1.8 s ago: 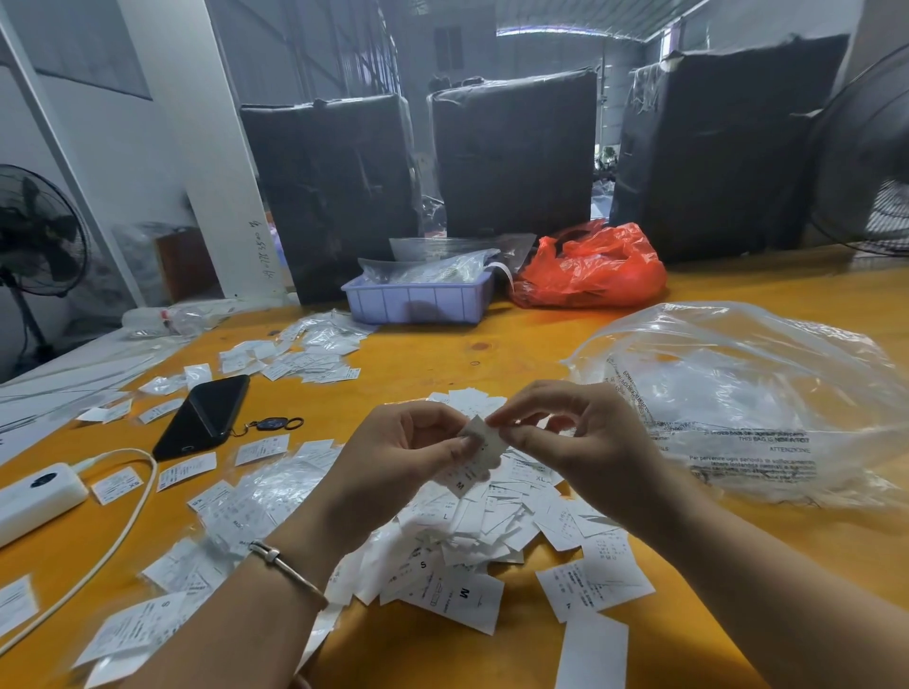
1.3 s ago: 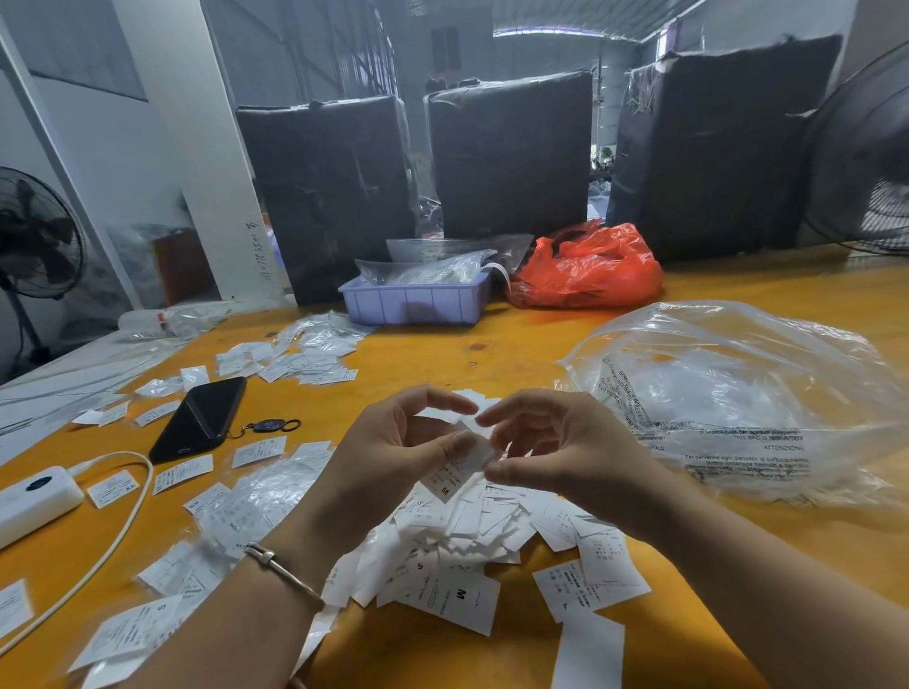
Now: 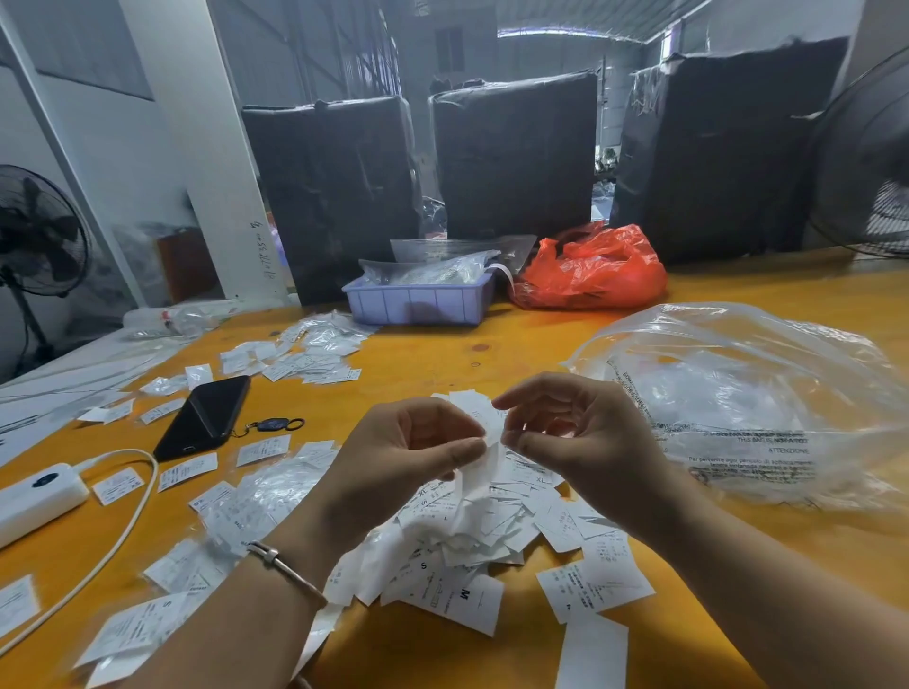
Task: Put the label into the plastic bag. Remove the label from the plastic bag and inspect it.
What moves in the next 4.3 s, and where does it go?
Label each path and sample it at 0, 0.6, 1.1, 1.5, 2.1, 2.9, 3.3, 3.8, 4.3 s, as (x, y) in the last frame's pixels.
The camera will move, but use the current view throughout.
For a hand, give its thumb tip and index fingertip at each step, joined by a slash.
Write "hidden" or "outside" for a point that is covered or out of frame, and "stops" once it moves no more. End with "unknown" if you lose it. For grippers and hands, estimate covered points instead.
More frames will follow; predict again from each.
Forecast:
white label in small clear bag: (477, 462) (478, 490) (509, 493) (481, 449) (321, 508) hidden hidden hidden hidden
small clear plastic bag: hidden hidden hidden hidden hidden hidden (671, 370) (487, 448) (460, 418)
left hand: (483, 444)/(484, 432) (494, 490)/(496, 470) (497, 471)/(501, 473) (496, 443)/(487, 427) (327, 474)/(330, 490) (436, 461)/(458, 456) (452, 466)/(476, 452) (514, 480)/(497, 432) (463, 435)/(454, 443)
right hand: (508, 434)/(495, 408) (516, 454)/(496, 432) (537, 484)/(506, 463) (494, 443)/(501, 457) (658, 407)/(662, 390) (676, 400)/(666, 396) (667, 358)/(657, 366) (501, 435)/(500, 432) (543, 463)/(535, 447)

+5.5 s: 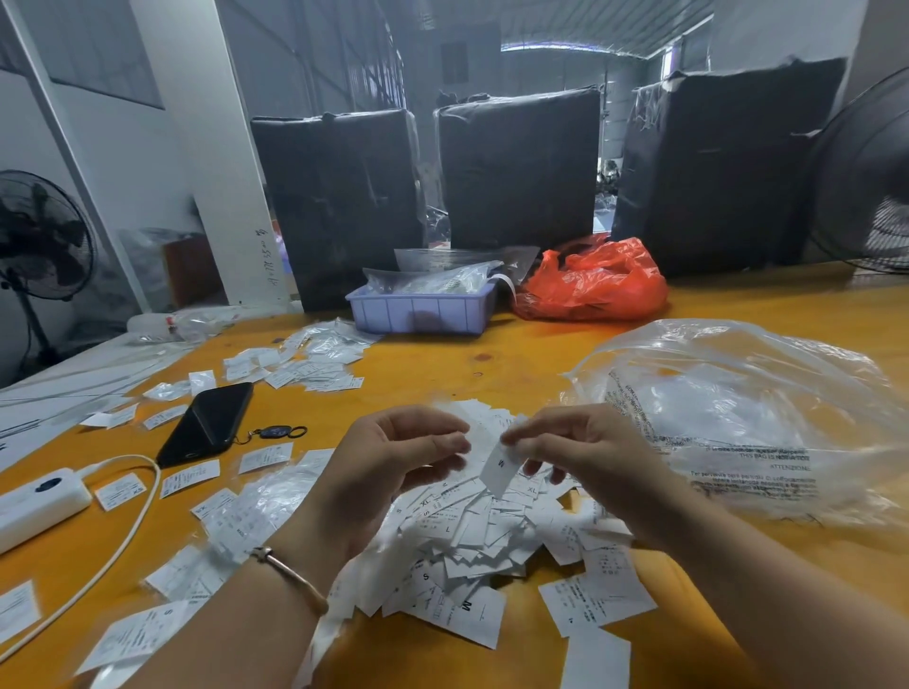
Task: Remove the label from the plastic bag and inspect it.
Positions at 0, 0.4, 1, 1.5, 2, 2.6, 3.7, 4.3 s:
small clear plastic bag: (460, 430) (480, 452) (477, 453) (478, 434) (484, 482) (482, 431) stops
white size M label: (501, 466) (500, 482) (538, 391) (506, 443) (504, 458) (548, 386) (549, 375) (548, 389)
left hand: (466, 447)/(470, 437) (492, 466)/(476, 474) (476, 453)/(471, 455) (476, 440)/(472, 435) (479, 505)/(489, 476) (478, 451)/(475, 448) stops
right hand: (514, 442)/(499, 445) (498, 449)/(496, 460) (547, 397)/(546, 346) (487, 452)/(493, 446) (495, 453)/(499, 462) (553, 392)/(548, 369) (539, 391)/(543, 390) (534, 399)/(552, 393)

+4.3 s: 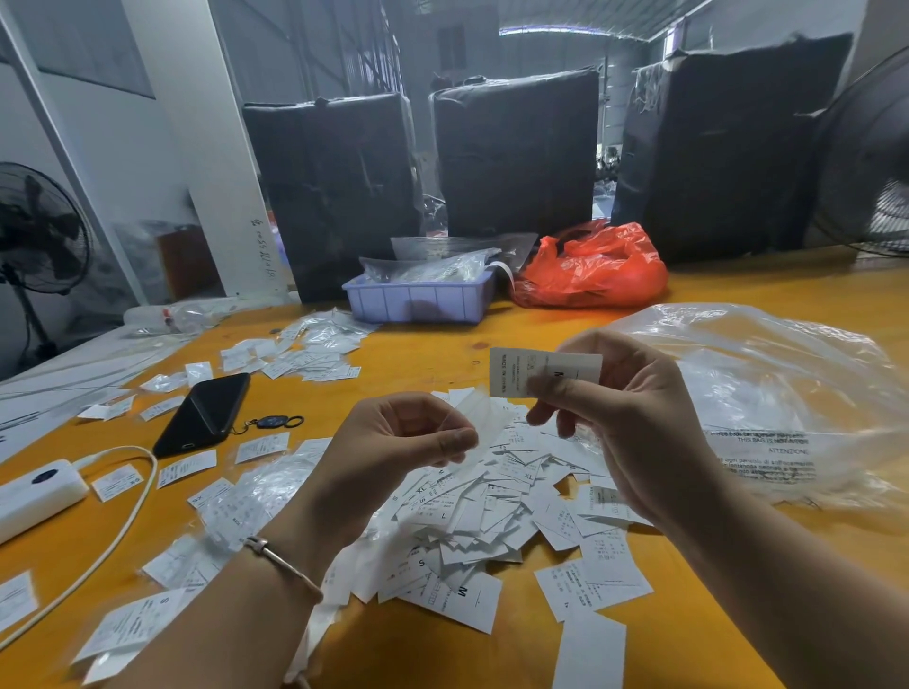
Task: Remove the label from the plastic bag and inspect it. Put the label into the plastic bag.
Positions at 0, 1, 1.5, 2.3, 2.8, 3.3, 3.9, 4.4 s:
small clear plastic bag: (479, 419) (476, 417) (470, 411) (475, 406) (483, 444) (482, 444) (484, 449) (475, 482)
white size M label: (543, 374) (543, 387) (531, 410) (515, 420) (546, 364) (516, 403) (514, 421) (510, 426)
left hand: (476, 443)/(470, 440) (474, 439)/(471, 435) (474, 434)/(473, 429) (482, 444)/(484, 433) (485, 457)/(480, 444) (483, 451)/(479, 443) (483, 454)/(476, 445) (488, 469)/(487, 461)
right hand: (528, 384)/(547, 378) (527, 391)/(545, 393) (532, 418)/(536, 415) (495, 421)/(492, 425) (546, 375)/(535, 321) (507, 411)/(511, 402) (520, 419)/(514, 422) (523, 425)/(520, 437)

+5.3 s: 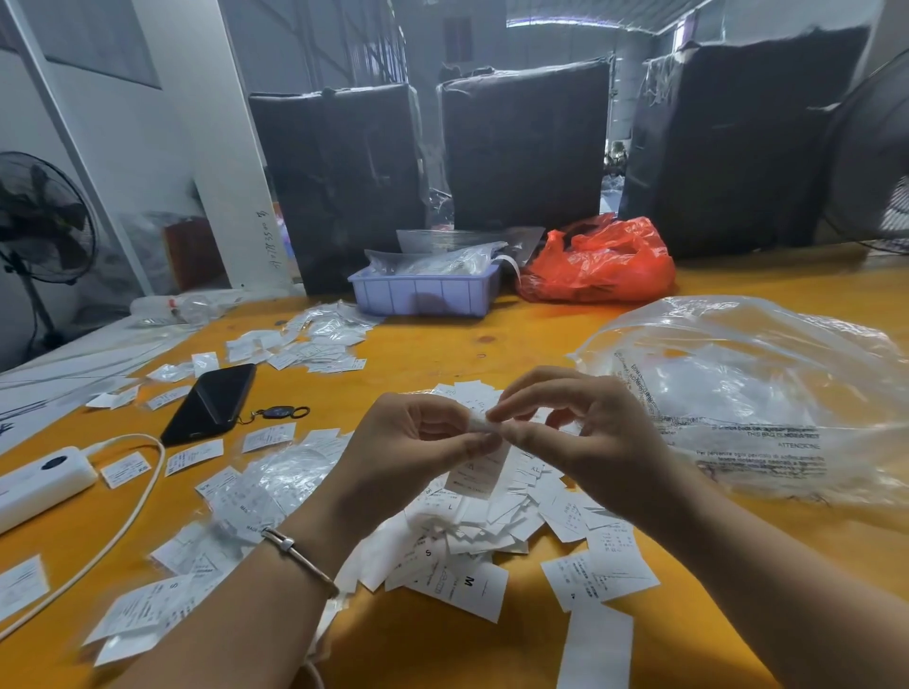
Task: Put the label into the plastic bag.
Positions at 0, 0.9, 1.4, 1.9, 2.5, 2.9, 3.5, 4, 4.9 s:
small clear plastic bag: (479, 463) (321, 493) hidden hidden hidden hidden hidden hidden hidden
white size M label: (479, 463) (321, 493) hidden hidden hidden hidden hidden hidden hidden
small clear plastic bag: hidden hidden hidden hidden (630, 366) (498, 425) (490, 443) (476, 419) (457, 415)
left hand: (496, 437)/(499, 434) (360, 467)/(346, 468) (402, 405)/(395, 406) (470, 450)/(470, 455) (470, 441)/(473, 446) (506, 441)/(501, 396) (489, 424)/(477, 442) (462, 428)/(465, 429) (444, 415)/(444, 416)
right hand: (501, 424)/(489, 422) (638, 394)/(632, 384) (661, 413)/(663, 421) (680, 389)/(674, 386) (637, 349)/(627, 347) (507, 416)/(510, 419) (503, 421)/(500, 441) (543, 409)/(541, 407) (524, 439)/(523, 442)

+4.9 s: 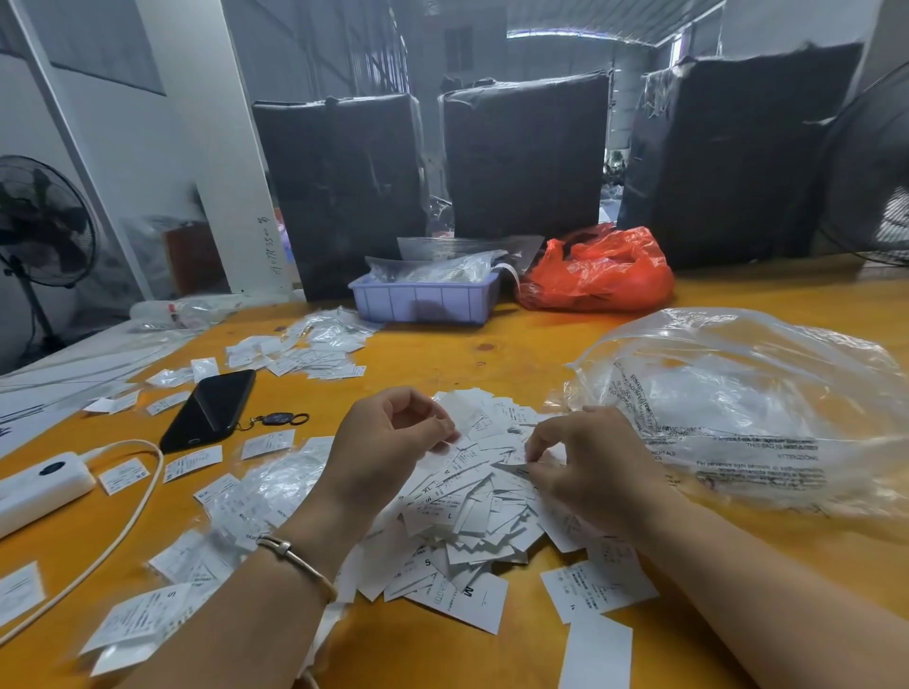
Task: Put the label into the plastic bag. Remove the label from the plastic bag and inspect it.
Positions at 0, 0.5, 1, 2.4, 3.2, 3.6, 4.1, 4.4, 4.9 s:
small clear plastic bag: (457, 423) (458, 428) (459, 425) (480, 430) (483, 430) (485, 447) (481, 451) (478, 463) (473, 470)
white size L label: hidden hidden (532, 456) (548, 391) (535, 386) (524, 422) (507, 428) (484, 458) (473, 470)
left hand: (444, 424)/(444, 425) (449, 425)/(449, 426) (451, 428)/(450, 429) (465, 438)/(470, 434) (492, 445)/(476, 429) (495, 450)/(482, 436) (494, 447)/(484, 438) (487, 451)/(483, 437) (493, 438)/(486, 433)
right hand: (523, 448)/(523, 451) (512, 453)/(508, 431) (502, 454)/(508, 422) (554, 390)/(549, 373) (532, 395)/(539, 352) (533, 419)/(512, 390) (532, 412)/(518, 391) (510, 429)/(497, 428) (500, 446)/(501, 446)

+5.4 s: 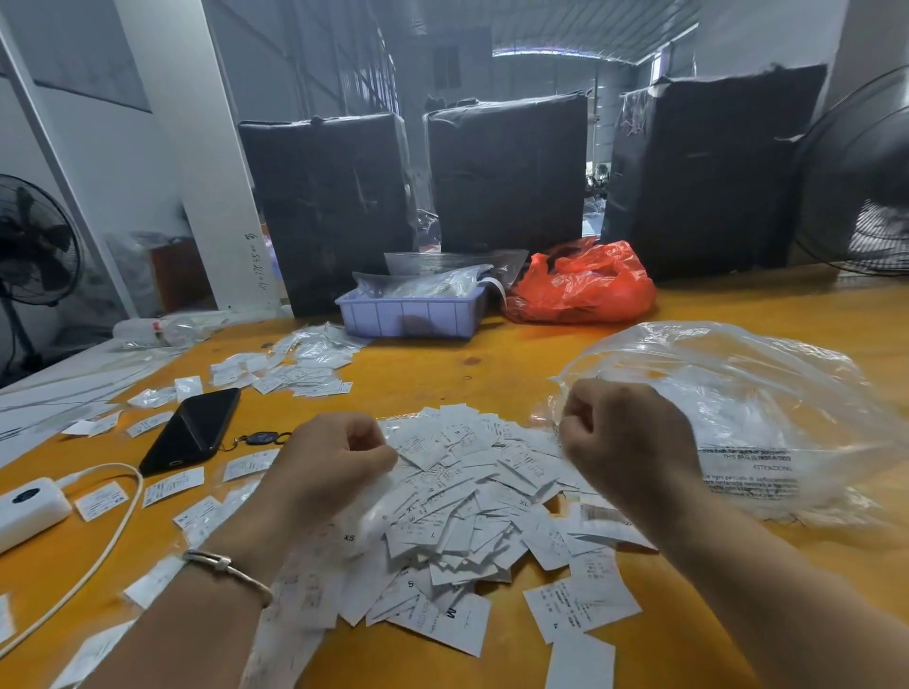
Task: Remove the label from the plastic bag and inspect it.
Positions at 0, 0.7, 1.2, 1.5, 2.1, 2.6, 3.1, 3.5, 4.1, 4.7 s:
small clear plastic bag: hidden hidden hidden hidden (530, 421) (475, 448) (449, 446) (451, 464) (455, 470) (456, 472)
small white printed label: hidden hidden hidden hidden hidden hidden hidden hidden (519, 477) (524, 443)
left hand: (386, 452)/(385, 464) (397, 459)/(409, 458) (457, 494)/(456, 484) (457, 493)/(458, 483) (471, 459)/(468, 429) (466, 453)/(479, 425) (455, 459)/(452, 416) (448, 473)/(451, 426) (444, 477)/(446, 465) (452, 475)/(451, 464)
right hand: (573, 412)/(571, 428) (672, 437)/(664, 442) (671, 439)/(662, 448) (670, 418)/(662, 434) (532, 400)/(520, 391) (493, 443)/(478, 433) (497, 481)/(500, 441) (488, 496)/(492, 443) (513, 464)/(515, 469) (538, 436)/(512, 431)

